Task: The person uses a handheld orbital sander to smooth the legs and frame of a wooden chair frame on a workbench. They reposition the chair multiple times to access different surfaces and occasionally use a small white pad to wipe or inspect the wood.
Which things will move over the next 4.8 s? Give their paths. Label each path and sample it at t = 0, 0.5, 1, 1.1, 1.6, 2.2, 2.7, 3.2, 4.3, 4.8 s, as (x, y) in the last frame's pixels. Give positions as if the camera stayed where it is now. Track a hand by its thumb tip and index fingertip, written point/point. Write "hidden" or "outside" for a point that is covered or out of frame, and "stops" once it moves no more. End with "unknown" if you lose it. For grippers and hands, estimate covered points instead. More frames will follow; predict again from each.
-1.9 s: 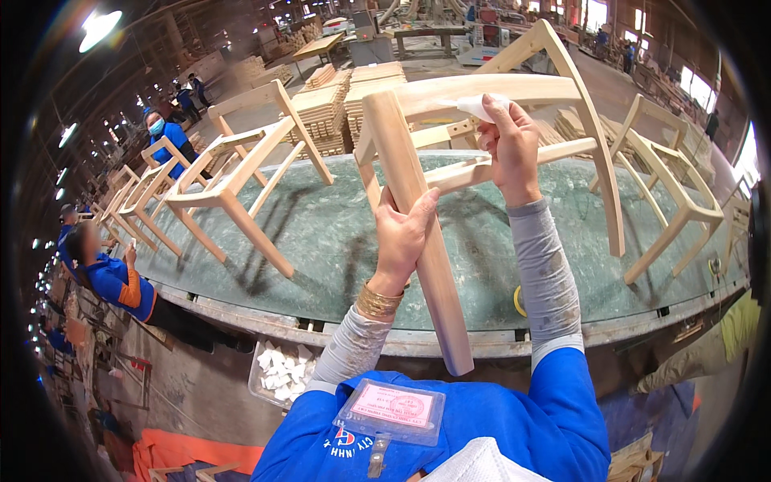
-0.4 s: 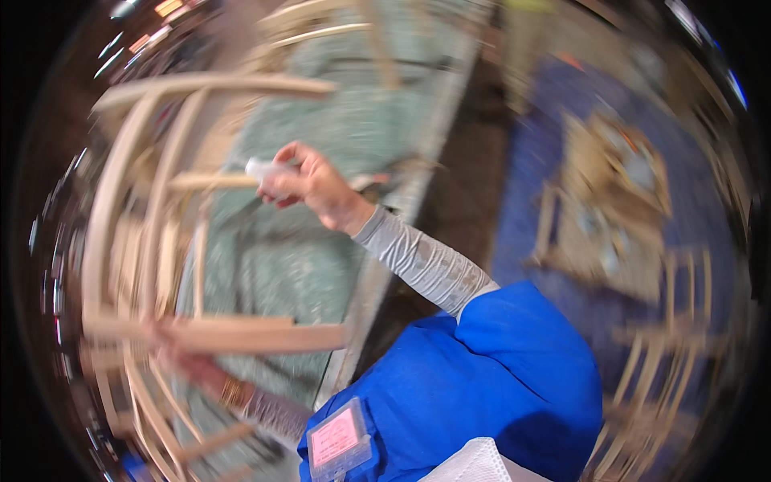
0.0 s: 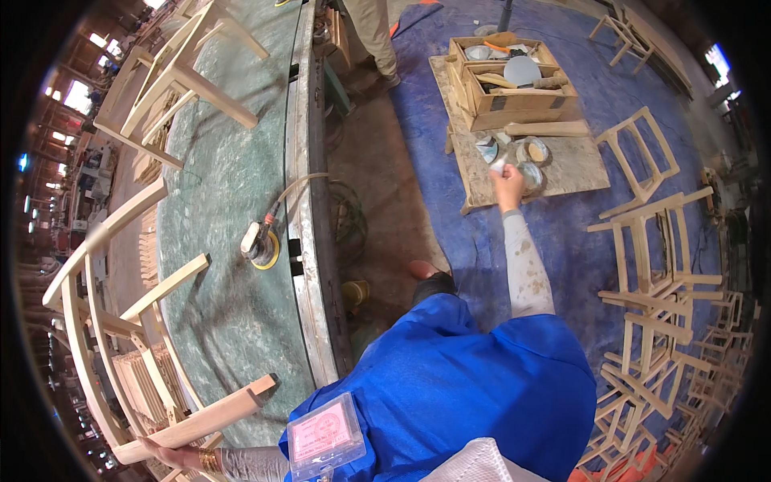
wooden chair frame: (127, 337) (137, 363) (122, 350) (117, 345) (115, 352) (128, 364) (132, 368) (128, 368) (132, 361) (137, 363)
orbital sander with yellow pad: (259, 246) (259, 246) (259, 246) (259, 246) (274, 236) (104, 363) (104, 381) (105, 387) (98, 371) (105, 391)
left hand: (140, 439)/(138, 427) (144, 444)/(145, 434) (148, 425)/(154, 423) (147, 421)/(152, 420) (149, 416)/(155, 415) (160, 421)/(165, 409) stops
right hand: (485, 168)/(490, 166) (504, 157)/(510, 158) (297, 211)/(281, 191) (270, 234)/(244, 216) (271, 240)/(241, 239) (100, 378)/(63, 374) (100, 396)/(68, 395) (100, 397)/(66, 392) (93, 371)/(66, 373) (101, 392)/(72, 393)

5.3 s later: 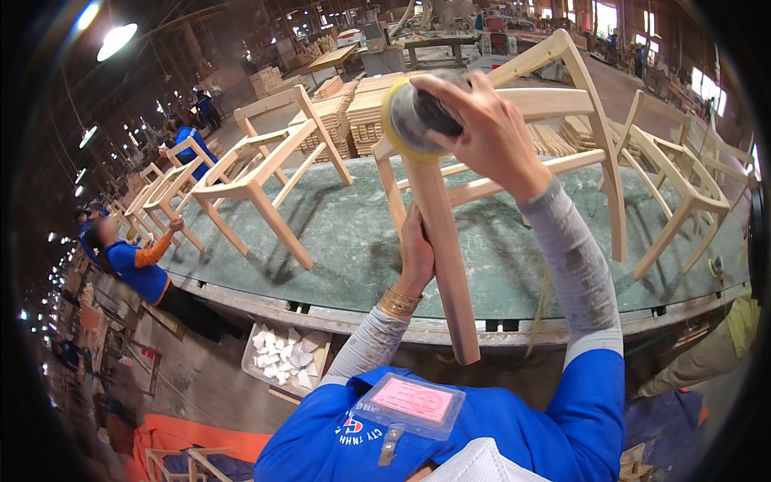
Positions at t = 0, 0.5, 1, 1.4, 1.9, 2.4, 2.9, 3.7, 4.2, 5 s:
wooden chair frame: (482, 175) (472, 174) (471, 171) (473, 167) (479, 152) (499, 130) (484, 140) (479, 144) (422, 128) (418, 126)
orbital sander with yellow pad: (424, 116) (376, 88) (387, 82) (394, 77) (423, 39) (538, 276) (548, 284) stops
left hand: (409, 202)/(438, 202) (418, 202)/(440, 198) (417, 194)/(437, 189) (416, 188)/(436, 185) (399, 180)/(429, 184) (410, 169)/(408, 165) (389, 165)/(402, 165) (366, 158)/(411, 163) (329, 132)/(362, 141) (356, 153)/(376, 156)
right hand: (439, 128)/(416, 74) (388, 93)/(349, 64) (404, 90)/(374, 45) (416, 96)/(390, 51) (455, 54)/(455, 13) (539, 289)/(548, 254) (562, 249)/(568, 236) (603, 202)/(610, 199) (555, 164)/(562, 164) (378, 233)/(395, 198)

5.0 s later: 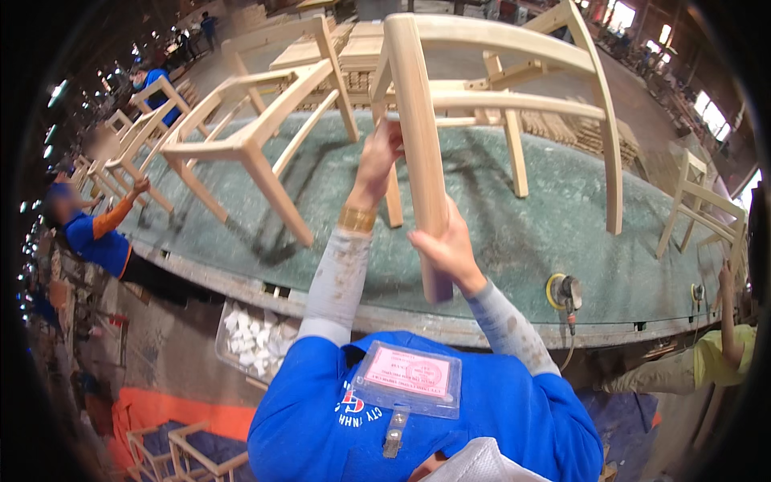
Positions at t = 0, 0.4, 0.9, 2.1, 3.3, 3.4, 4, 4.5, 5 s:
wooden chair frame: (482, 102) (501, 112) (515, 111) (508, 91) (514, 100) (513, 99) (523, 107) (510, 98) (510, 100)
orbital sander with yellow pad: (563, 292) (563, 292) (563, 292) (577, 284) (680, 133) (684, 140) (691, 140) (685, 191) (671, 142)
left hand: (380, 117)/(404, 124) (390, 163)/(370, 156) (387, 160)/(381, 155) (401, 132)/(378, 126) (400, 190)/(379, 168) (400, 191)/(378, 169) (408, 186)/(386, 167) (405, 156)/(384, 143) (414, 173)/(391, 153)
right hand: (413, 235)/(433, 187) (436, 292)/(459, 250) (556, 297)/(569, 289) (570, 281)/(588, 264) (652, 130)/(671, 106) (654, 136)/(673, 113) (657, 141)/(672, 109) (650, 191)/(673, 160) (651, 149)/(665, 116)

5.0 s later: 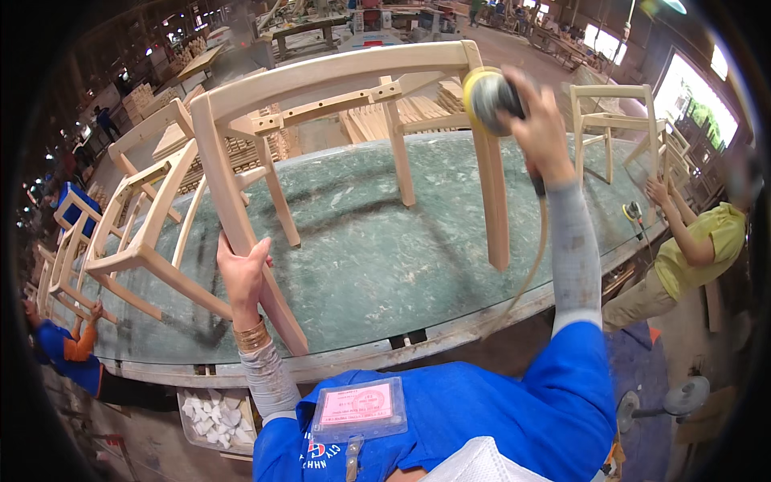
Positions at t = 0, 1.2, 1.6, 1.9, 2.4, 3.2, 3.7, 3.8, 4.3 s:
wooden chair frame: (337, 133) (347, 119) (347, 116) (345, 130) (340, 137) (323, 127) (328, 136) stops
orbital sander with yellow pad: (495, 101) (521, 253) (470, 253) (418, 278) (393, 327) (362, 324) (332, 150) (313, 108) (282, 57)
left hand: (266, 236)/(247, 223) (239, 176)/(261, 176) (248, 180)/(271, 177) (257, 177)/(276, 175) (265, 163)/(281, 162) (266, 158)/(291, 156) (282, 204)/(300, 189) (285, 219)/(301, 202) (284, 239)/(298, 218)
right hand: (507, 115)/(510, 73) (523, 268)/(545, 234) (477, 273)/(498, 231) (426, 297)/(445, 255) (400, 345)/(416, 310) (369, 348)/(382, 314) (346, 179)/(343, 114) (329, 126)/(329, 62) (302, 39)/outside

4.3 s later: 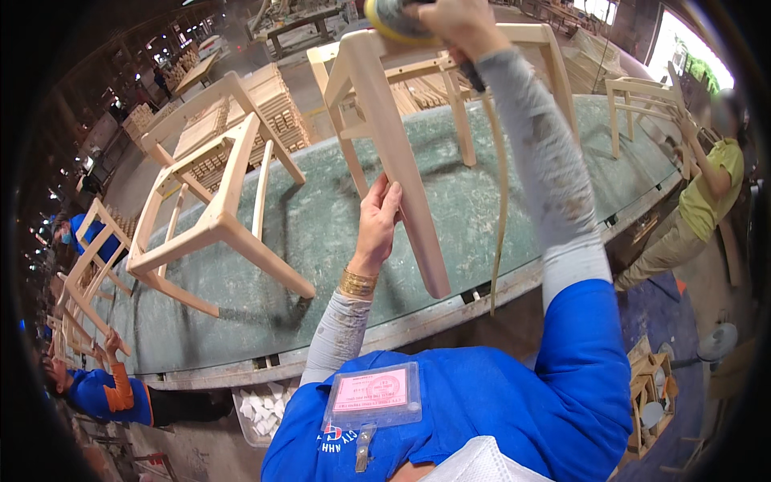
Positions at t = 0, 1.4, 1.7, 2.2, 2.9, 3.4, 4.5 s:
wooden chair frame: (422, 96) (443, 88) (427, 97) (451, 144) (471, 139) stops
orbital sander with yellow pad: (401, 16) (502, 100) (531, 151) (575, 300) (463, 239) (482, 146) (506, 129)
left hand: (400, 185)/(403, 168) (458, 240)/(416, 214) (454, 237)/(417, 207) (372, 236)/(358, 229) (456, 232)/(444, 236) (480, 141)/(462, 133) (517, 119)/(502, 103)
right hand: (425, 2)/outside (504, 95)/(500, 89) (538, 152)/(521, 131) (579, 305)/(590, 274) (467, 260)/(464, 223) (544, 250)/(543, 227) (562, 280)/(562, 270)

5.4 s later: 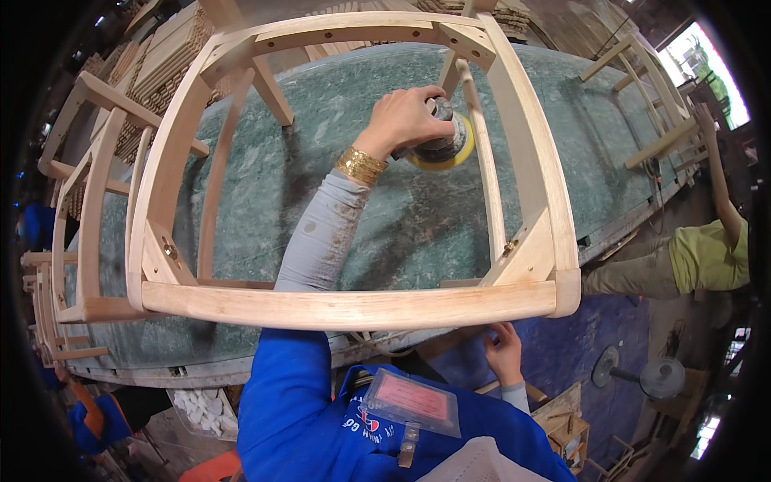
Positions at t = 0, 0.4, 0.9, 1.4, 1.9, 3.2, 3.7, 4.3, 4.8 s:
wooden chair frame: (352, 169) (352, 169) (352, 169) (352, 169) (352, 169) (352, 169) (352, 169) (352, 169) (352, 126)
orbital sander with yellow pad: (438, 136) (460, 121) (459, 120) (453, 122) (456, 104) (408, 133) (370, 308) (252, 279) (250, 286)
left hand: (443, 125)/(435, 92) (469, 115)/(462, 78) (482, 112)/(469, 71) (457, 114)/(445, 80) (457, 100)/(444, 69) (406, 126)/(382, 99) (351, 351)/(337, 314) (247, 309)/(218, 300) (272, 270)/(249, 241)
right hand: (485, 335)/(489, 324) (489, 335)/(496, 327) (490, 341)/(494, 330) (491, 348)/(496, 337) (493, 338)/(499, 328) (490, 336)/(494, 326) (459, 338)/(463, 323) (467, 338)/(479, 321) (503, 228)/(525, 213)

